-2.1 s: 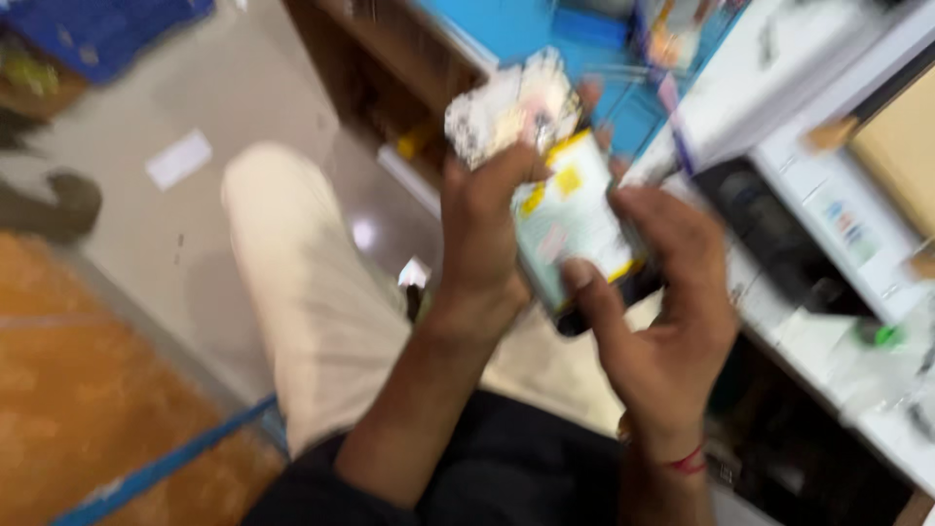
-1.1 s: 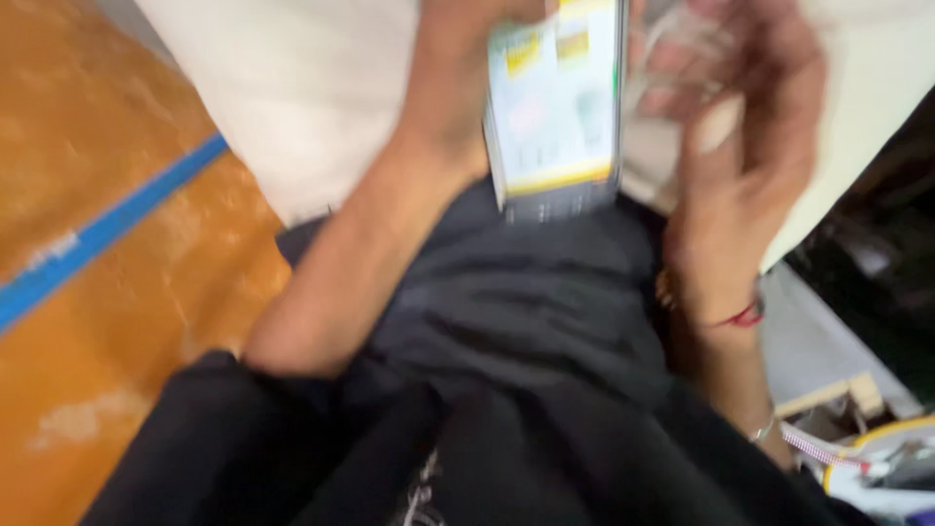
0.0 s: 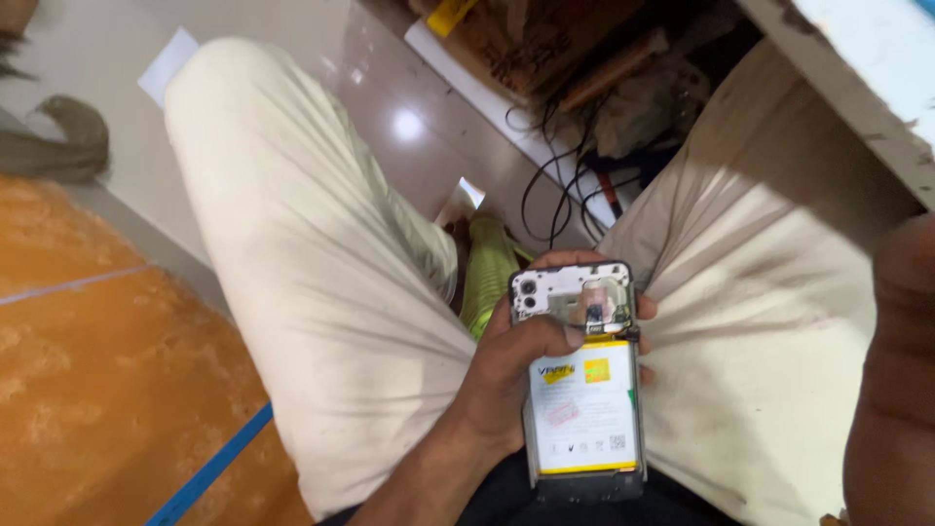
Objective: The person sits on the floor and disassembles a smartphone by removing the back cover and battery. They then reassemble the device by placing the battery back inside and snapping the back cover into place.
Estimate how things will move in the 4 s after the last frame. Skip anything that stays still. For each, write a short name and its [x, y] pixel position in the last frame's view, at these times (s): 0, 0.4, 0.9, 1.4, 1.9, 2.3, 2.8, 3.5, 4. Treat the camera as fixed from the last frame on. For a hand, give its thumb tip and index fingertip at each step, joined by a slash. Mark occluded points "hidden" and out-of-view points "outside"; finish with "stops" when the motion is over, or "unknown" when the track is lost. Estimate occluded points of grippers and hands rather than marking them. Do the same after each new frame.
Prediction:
opened smartphone with exposed battery: [579, 383] [575, 382] [571, 370] [560, 374] [571, 326] [544, 275] [544, 274] [542, 259] [611, 297]
left hand: [567, 342]/[602, 262] [556, 339]/[591, 257] [559, 325]/[594, 258] [529, 294]/[574, 256] [528, 205]/[603, 216] [488, 159]/[579, 164] [474, 167]/[549, 155] [499, 213]/[572, 156] [587, 234]/[624, 9]
right hand: [772, 408]/[833, 250] [787, 408]/[881, 219] outside [676, 430]/[763, 205] [664, 311]/[672, 183] [559, 321]/[594, 191] [567, 322]/[596, 191] [556, 304]/[585, 181] [632, 351]/[686, 158]

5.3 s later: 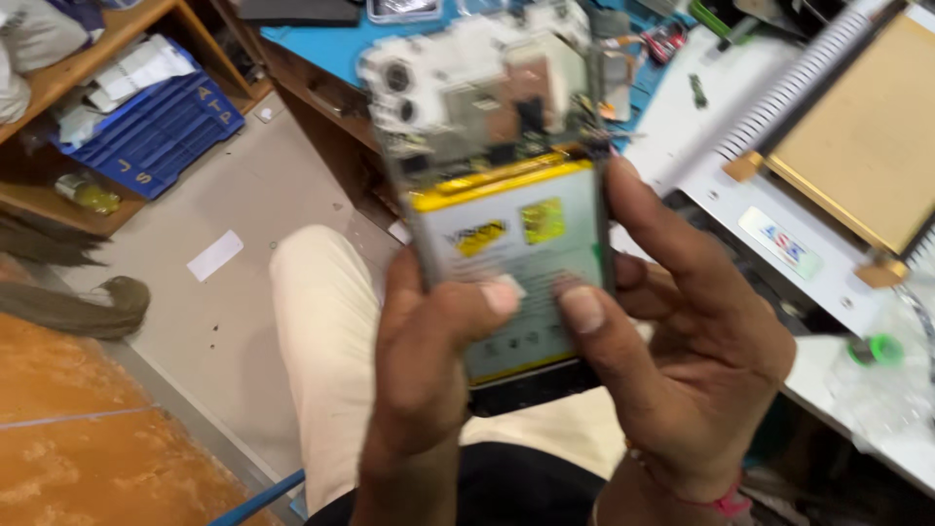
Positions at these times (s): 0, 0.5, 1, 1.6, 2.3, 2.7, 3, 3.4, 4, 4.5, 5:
opened smartphone with exposed battery: [504, 219] [488, 241] [543, 288] [608, 277] [592, 259] [600, 274] [634, 286] [647, 295] [669, 293] [648, 289] [533, 281]
left hand: [487, 301]/[521, 217] [457, 296]/[520, 225] [511, 343]/[522, 257] [583, 300]/[616, 193] [569, 297]/[599, 207] [574, 295]/[610, 204] [588, 306]/[648, 212] [617, 303]/[671, 222] [641, 314]/[675, 227] [602, 321]/[658, 213] [542, 280]/[572, 260]
right hand: [579, 289]/[636, 197] [612, 238]/[631, 217] [624, 248]/[655, 222] [673, 266]/[707, 247] [647, 267]/[736, 233] [661, 254]/[764, 190] [679, 280]/[651, 213] [692, 300]/[655, 228] [709, 300]/[670, 241] [683, 292]/[670, 237] [593, 277]/[631, 216]

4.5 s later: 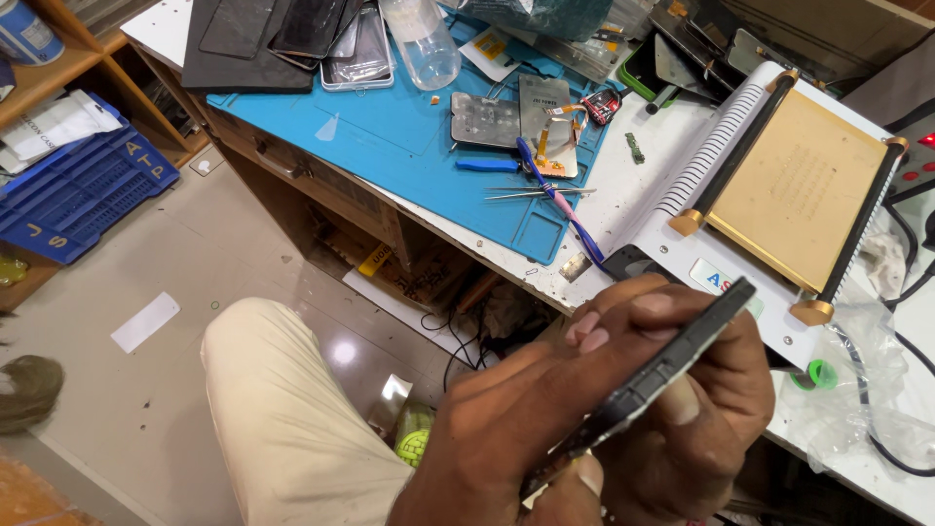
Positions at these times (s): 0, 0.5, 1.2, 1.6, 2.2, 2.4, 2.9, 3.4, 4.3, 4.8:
opened smartphone with exposed battery: [640, 392] [519, 375] [511, 395] [497, 392] [483, 370] [469, 365] [461, 371] [454, 371] [444, 366] [504, 322]
left hand: [608, 443]/[649, 331] [534, 384]/[556, 353] [516, 418]/[491, 361] [504, 408]/[461, 354] [480, 373]/[456, 314] [463, 375]/[417, 280] [450, 387]/[405, 304] [458, 391]/[408, 306] [426, 355]/[399, 286] [473, 363]/[480, 274]
right hand: [669, 386]/[645, 323] [578, 369]/[605, 300] [569, 410]/[569, 368] [558, 403]/[575, 358] [538, 375]/[559, 336] [530, 377]/[556, 338] [523, 401]/[539, 362] [517, 402]/[533, 365] [499, 369]/[514, 340] [568, 277]/[534, 273]

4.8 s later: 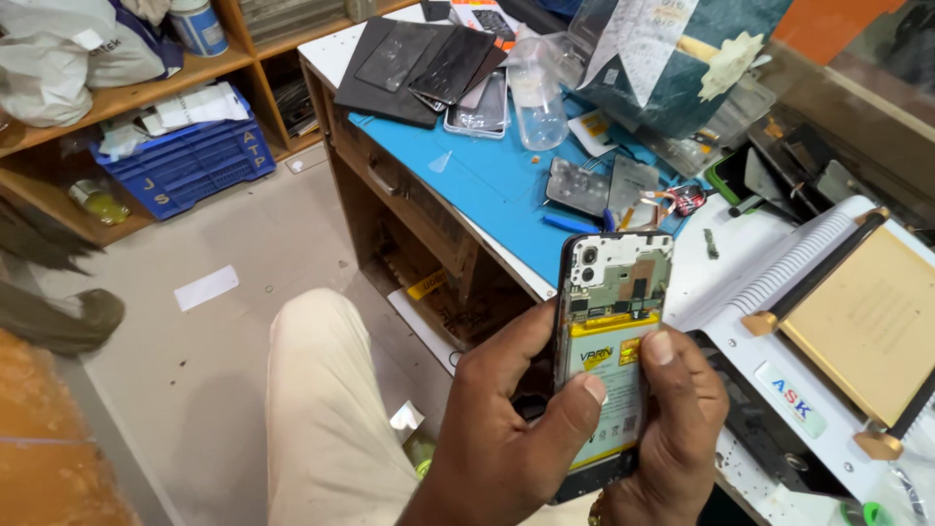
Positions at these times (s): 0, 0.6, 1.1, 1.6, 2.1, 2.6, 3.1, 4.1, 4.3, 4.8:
opened smartphone with exposed battery: [606, 362] [600, 359] [591, 358] [591, 358] [589, 356] [595, 339] [603, 353] [645, 379] [646, 380] [660, 393]
left hand: [597, 384]/[608, 314] [582, 357]/[603, 307] [563, 332]/[596, 292] [569, 335]/[601, 302] [560, 327]/[596, 306] [573, 352]/[594, 318] [588, 393]/[617, 302] [618, 420]/[654, 347] [620, 421]/[655, 346] [645, 436]/[682, 340]
right hand: [663, 340]/[627, 329] [665, 339]/[632, 330] [651, 334]/[659, 285] [647, 333]/[651, 284] [649, 340]/[664, 288] [629, 341]/[657, 311] [618, 357]/[640, 339] [692, 377]/[681, 334] [693, 385]/[679, 340] [703, 391]/[685, 353]

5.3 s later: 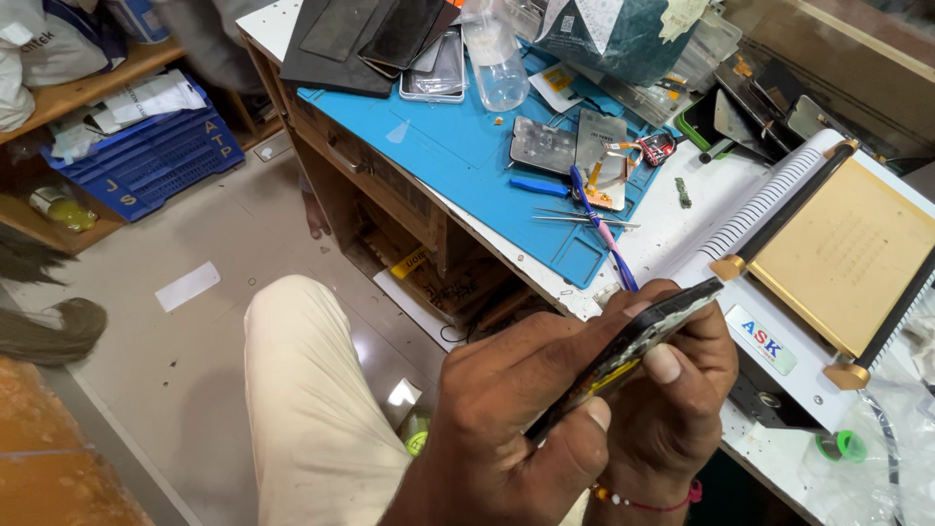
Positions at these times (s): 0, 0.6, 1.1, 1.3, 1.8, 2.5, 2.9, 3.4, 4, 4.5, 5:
opened smartphone with exposed battery: [621, 362] [587, 351] [558, 356] [555, 356] [571, 337] [566, 329] [566, 320] [569, 311] [565, 305] [552, 320] [550, 327]
left hand: [593, 403]/[630, 305] [577, 365]/[569, 327] [570, 366]/[544, 328] [568, 364]/[543, 330] [576, 353]/[556, 314] [558, 342]/[548, 296] [547, 342]/[541, 295] [545, 335]/[537, 284] [539, 332]/[526, 279] [546, 331]/[536, 283] [550, 336]/[541, 277]
right hand: [665, 352]/[639, 324] [641, 351]/[636, 308] [596, 374]/[611, 345] [602, 384]/[613, 343] [604, 345]/[617, 322] [601, 335]/[614, 318] [609, 332]/[621, 310] [607, 327]/[625, 302] [595, 316]/[608, 299] [581, 327]/[592, 311] [580, 332]/[593, 324]

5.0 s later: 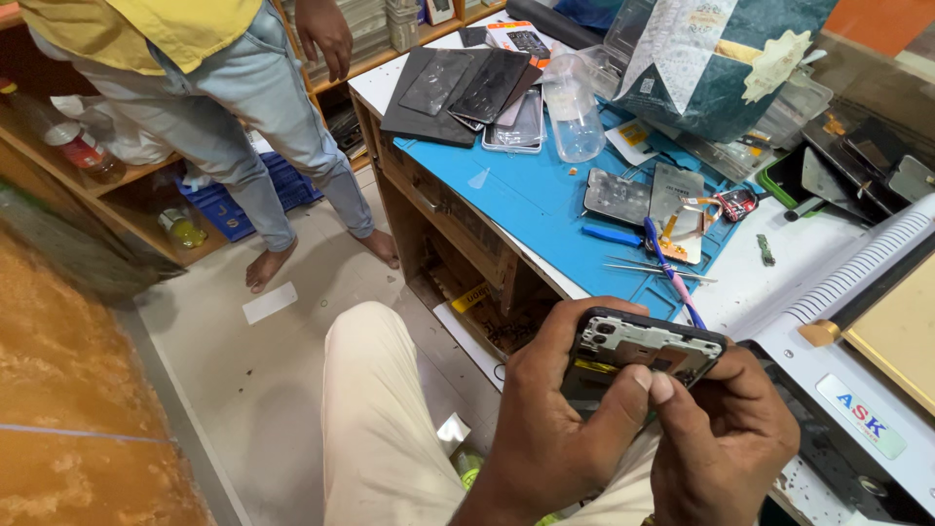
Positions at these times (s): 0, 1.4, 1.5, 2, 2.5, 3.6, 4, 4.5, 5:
opened smartphone with exposed battery: [636, 368] [608, 374] [610, 373] [604, 366] [616, 356] [653, 350] [627, 337] [547, 317] [648, 281]
left hand: [641, 375]/[633, 318] [623, 348]/[577, 246] [626, 353]/[581, 244] [622, 351]/[593, 276] [616, 356]/[609, 269] [653, 370]/[631, 311] [642, 354]/[630, 320] [540, 317]/[546, 296] [649, 360]/[622, 312]
right hand: [664, 377]/[677, 370] [653, 363]/[652, 332] [651, 366]/[652, 335] [641, 365]/[645, 341] [637, 355]/[646, 329] [694, 346]/[687, 332] [671, 340]/[661, 315] [610, 372]/[601, 360] [681, 342]/[660, 349]

